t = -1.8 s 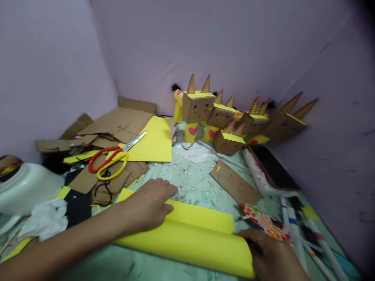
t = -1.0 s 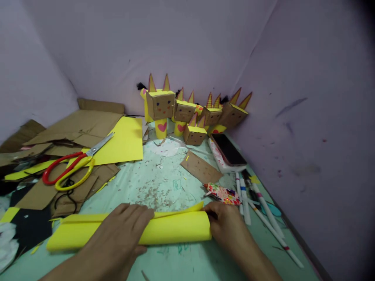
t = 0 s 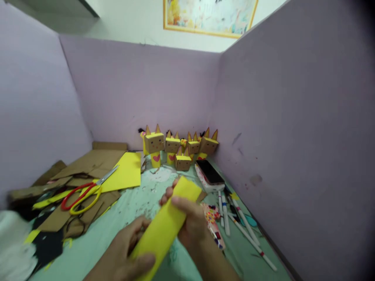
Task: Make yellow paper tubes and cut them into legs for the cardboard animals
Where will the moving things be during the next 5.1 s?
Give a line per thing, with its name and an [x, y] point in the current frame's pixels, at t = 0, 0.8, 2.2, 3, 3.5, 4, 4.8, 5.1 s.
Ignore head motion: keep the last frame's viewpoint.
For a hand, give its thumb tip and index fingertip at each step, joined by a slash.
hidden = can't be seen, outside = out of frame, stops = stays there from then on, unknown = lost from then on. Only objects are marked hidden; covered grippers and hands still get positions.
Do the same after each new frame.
yellow paper-wrapped cardboard tube: [164, 229] [153, 229] [156, 207] [125, 222] [127, 235] [126, 236] [131, 215] [129, 222]
left hand: [164, 248]/[162, 231] [151, 258]/[154, 233] [147, 235]/[150, 208] [128, 188]/[129, 181] [118, 181]/[123, 176] [120, 167]/[120, 160] unknown
right hand: [176, 200]/[176, 188] [164, 176]/[170, 174] [140, 220]/[141, 210] outside/[121, 263] outside/[121, 271] outside [129, 276]/[138, 248] outside/[133, 256]

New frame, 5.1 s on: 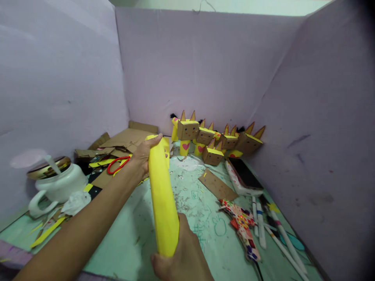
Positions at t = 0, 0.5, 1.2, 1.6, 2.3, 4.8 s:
yellow paper-wrapped cardboard tube: [163, 198] [166, 203] [169, 193] [160, 206] [185, 183] [181, 203]
right hand: [154, 258]/[165, 229] [153, 220]/[158, 212] [155, 212]/[160, 203] [198, 185]/[193, 180] [219, 186]/[223, 172] [188, 214]/[192, 214]

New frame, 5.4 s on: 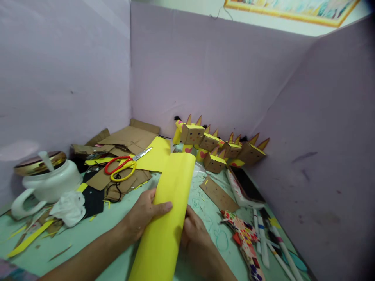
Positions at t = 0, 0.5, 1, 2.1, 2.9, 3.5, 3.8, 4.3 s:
yellow paper-wrapped cardboard tube: [167, 215] [227, 192] [235, 199] [245, 178] [257, 179] [167, 207] [170, 207] [170, 207]
scissors with red and yellow handles: [129, 162] [129, 162] [131, 162] [158, 210] [162, 215] [150, 191] [157, 199] [163, 204]
left hand: [176, 205]/[177, 196] [143, 169]/[143, 167] [135, 162]/[131, 163] [167, 214]/[177, 202] [166, 218]/[176, 206] [144, 196]/[158, 177] [146, 205]/[167, 187] [149, 207]/[171, 195]
right hand: [184, 216]/[172, 200] [233, 195]/[231, 187] [258, 194]/[237, 186] [254, 179]/[251, 170] [260, 186]/[258, 176] [179, 200]/[178, 190] [211, 184]/[203, 181] [206, 184]/[206, 195]

